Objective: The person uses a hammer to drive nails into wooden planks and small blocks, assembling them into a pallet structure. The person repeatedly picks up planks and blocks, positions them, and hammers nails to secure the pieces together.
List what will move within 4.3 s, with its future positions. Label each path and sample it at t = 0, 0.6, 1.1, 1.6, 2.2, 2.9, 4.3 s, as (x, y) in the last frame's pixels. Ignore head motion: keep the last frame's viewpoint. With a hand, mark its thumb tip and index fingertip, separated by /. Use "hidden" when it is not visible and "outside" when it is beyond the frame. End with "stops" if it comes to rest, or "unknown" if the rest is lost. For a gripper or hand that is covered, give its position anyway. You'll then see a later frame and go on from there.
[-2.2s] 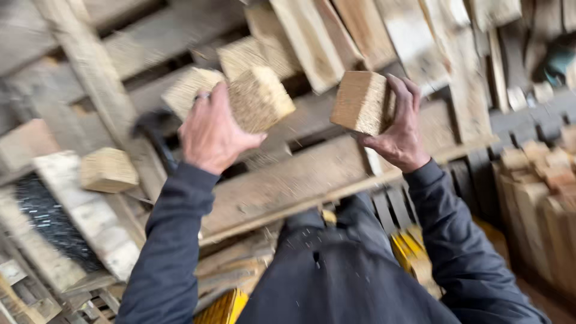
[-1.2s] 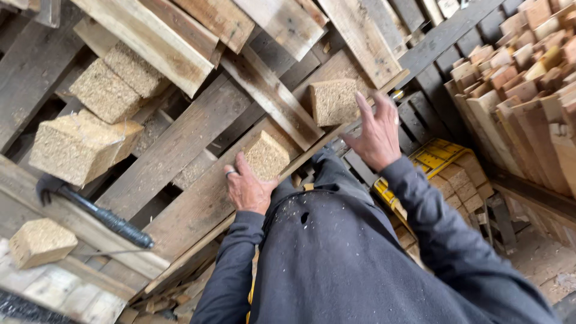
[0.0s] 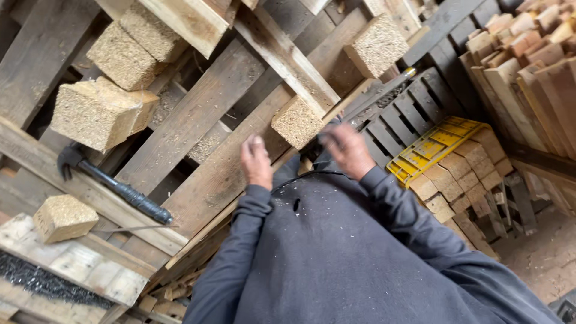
chipboard block: (297, 121) (299, 114) (299, 107) (301, 108) (296, 106) (286, 115) (292, 111)
chipboard block: (95, 113) (95, 113) (97, 93) (161, 136) (233, 155) (236, 164) (236, 164)
left hand: (261, 139)/(254, 135) (201, 145)/(179, 139) (139, 110)/(55, 88) (183, 175)/(132, 137) (254, 174)/(199, 153) (282, 138)/(267, 102) (294, 153)/(247, 129)
right hand: (326, 139)/(325, 131) (298, 146)/(299, 114) (299, 136)/(296, 105) (299, 137)/(297, 106) (336, 152)/(331, 141) (342, 168)/(340, 159) (303, 185)/(301, 183)

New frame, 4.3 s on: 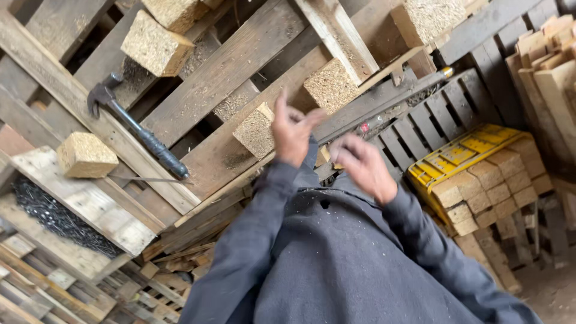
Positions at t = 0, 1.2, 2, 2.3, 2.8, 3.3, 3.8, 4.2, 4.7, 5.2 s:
chipboard block: (257, 131) (263, 120) (261, 114) (256, 124) (254, 138) stops
long light wooden plank: hidden hidden hidden hidden hidden outside outside outside (386, 84) (345, 78)
left hand: (329, 116)/(284, 84) (275, 154)/(237, 108) (260, 127)/(246, 105) (266, 151)/(230, 117) (257, 163)/(217, 121) outside outside (271, 93)/(235, 77) (291, 167)/(263, 141) (279, 164)/(238, 125)
right hand: (333, 154)/(330, 154) (285, 125)/(284, 115) (380, 158)/(382, 150) (361, 147)/(361, 140) (322, 135)/(321, 124) (312, 96)/(310, 85) (341, 110)/(339, 103) (381, 41)/(365, 41) (420, 52)/(406, 54) (411, 66)/(410, 71)

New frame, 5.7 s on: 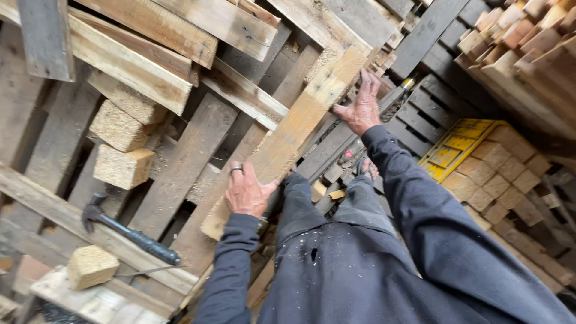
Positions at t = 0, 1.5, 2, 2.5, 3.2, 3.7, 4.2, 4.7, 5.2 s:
long light wooden plank: (288, 140) (285, 150) (274, 154) stops
claw hammer with black grip: (131, 236) (131, 236) (131, 236) (131, 236) (131, 236) (131, 236) (123, 214) (281, 169) (422, 163)
small bunch of nails: hidden hidden hidden (348, 221) (298, 225) (190, 266) (123, 286) (193, 227) (321, 81)
left hand: (279, 183)/(250, 159) (340, 104)/(319, 80) (296, 106)/(296, 107) (343, 204)/(350, 200) (278, 214)/(280, 210) (172, 266)/(176, 258) (107, 288)/(112, 278) (207, 224)/(197, 211) (332, 77)/(327, 77)
right hand: (328, 105)/(361, 58) (335, 99)/(359, 69) (363, 139)/(371, 125) (421, 179)/(424, 172) (336, 194)/(331, 188) (163, 243)/(162, 229) (139, 225)/(142, 204) (308, 209)/(303, 189) (415, 198)/(413, 199)

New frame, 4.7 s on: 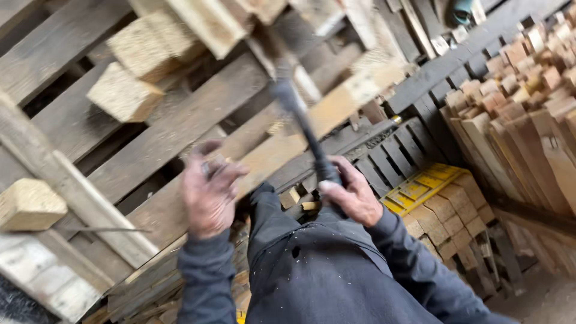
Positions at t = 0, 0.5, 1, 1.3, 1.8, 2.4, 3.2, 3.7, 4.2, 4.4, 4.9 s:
claw hammer with black grip: (311, 140) (424, 176) (393, 137) (381, 159) (370, 179) (369, 188) (388, 140) (391, 140) (431, 124) (410, 120) (429, 115)
small bunch of nails: (214, 168) (352, 79) (355, 91) (343, 93) hidden hidden (349, 81) (358, 80) (368, 86) stops
left hand: (231, 168)/(222, 154) (363, 79)/(357, 78) (362, 86)/(358, 84) (351, 90)/(346, 76) (362, 93)/(364, 86) (364, 92)/(366, 87) (366, 85)/(360, 83) (366, 81)/(365, 74) (378, 87)/(378, 77) stops
right hand: (323, 186)/(320, 168) (407, 207)/(403, 209) (384, 166)/(372, 174) (375, 191)/(372, 188) (358, 213)/(357, 214) (357, 219)/(354, 217) (377, 170)/(373, 175) (383, 163)/(376, 171) (413, 160)/(404, 164) (403, 155)/(397, 164) (421, 150)/(412, 157)

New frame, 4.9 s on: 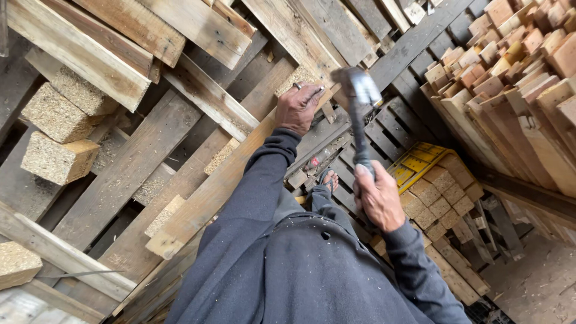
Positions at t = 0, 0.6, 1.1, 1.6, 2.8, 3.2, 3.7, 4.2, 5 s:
claw hammer with black grip: (359, 133) (532, 165) (525, 137) (385, 119) (338, 147) (338, 149) (352, 154) (445, 177) (428, 73)
small bunch of nails: (313, 95) (285, 83) (280, 82) (270, 79) (280, 118) (283, 99) (297, 101) (250, 83) (262, 67)
left hand: (320, 93)/(320, 83) (289, 84)/(288, 78) (283, 78)/(281, 74) (274, 71)/(274, 69) (276, 106)/(279, 108) (300, 95)/(297, 92) (309, 101)/(306, 95) (259, 76)/(251, 63) (266, 72)/(261, 59)
right hand: (359, 168)/(356, 171) (474, 174)/(451, 170) (461, 157)/(452, 163) (371, 165)/(371, 171) (333, 175)/(331, 184) (331, 178)/(330, 186) (335, 188)/(335, 187) (356, 190)/(356, 186) (393, 153)/(388, 163)

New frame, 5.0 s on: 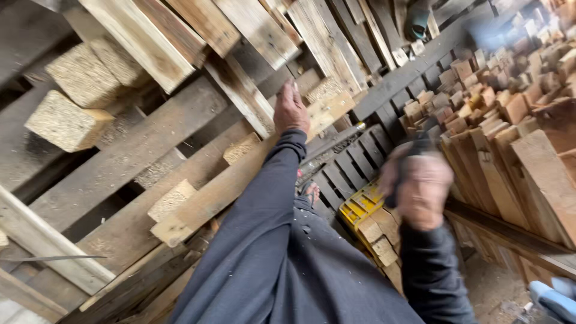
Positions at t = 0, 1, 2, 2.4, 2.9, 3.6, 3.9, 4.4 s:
long light wooden plank: (250, 169) (250, 169) (268, 155) (267, 157) (263, 159) (265, 156) stops
claw hammer with black grip: (445, 103) (347, 160) (274, 122) stops
left hand: (294, 82)/(291, 71) (296, 79)/(294, 79) (256, 190)/(233, 157) (259, 180)/(234, 154) (252, 181)/(230, 155) (255, 185)/(231, 159) (257, 181)/(230, 157) (257, 182)/(233, 154)
right hand: (412, 162)/(402, 171) (337, 180)/(337, 191) (269, 197)/(278, 175) (245, 171)/(259, 142) (245, 168)/(274, 147) (240, 174)/(278, 150) (240, 171)/(282, 149) (241, 170)/(278, 144)

